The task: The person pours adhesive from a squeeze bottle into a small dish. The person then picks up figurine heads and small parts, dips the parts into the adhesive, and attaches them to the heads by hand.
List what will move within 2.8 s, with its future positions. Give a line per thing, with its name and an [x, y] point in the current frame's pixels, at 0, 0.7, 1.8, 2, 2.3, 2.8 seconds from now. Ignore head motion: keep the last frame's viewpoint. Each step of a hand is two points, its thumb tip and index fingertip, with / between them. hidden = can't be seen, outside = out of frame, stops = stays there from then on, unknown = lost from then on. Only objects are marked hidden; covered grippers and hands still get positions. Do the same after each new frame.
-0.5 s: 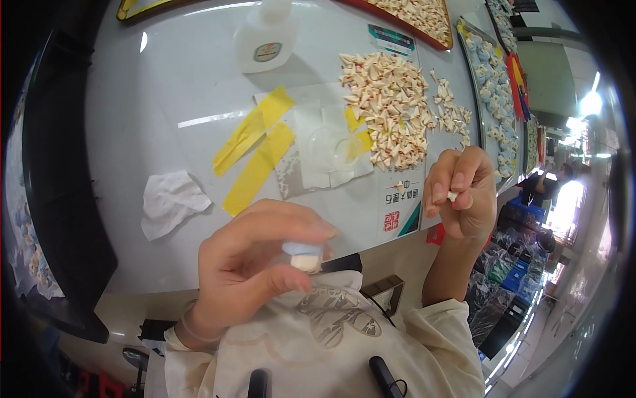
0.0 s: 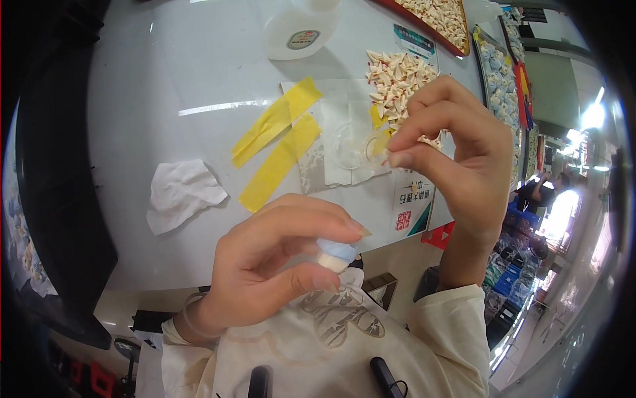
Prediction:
blue and cream figurine head: [336, 255] [327, 258] [338, 253] [339, 260] [341, 281] hidden
small cream figurine part with red tip: [386, 159] [367, 272] [386, 271] [368, 275] [358, 276] hidden
left hand: [330, 287]/[343, 231] [331, 295]/[335, 236] [353, 291]/[336, 232] [354, 288]/[343, 238] [356, 301]/[349, 256] [349, 273]/[354, 250]
right hand: [402, 162]/[409, 143] [358, 295]/[393, 258] [376, 284]/[399, 262] [361, 286]/[385, 264] [346, 282]/[371, 270] [369, 262]/[389, 257]

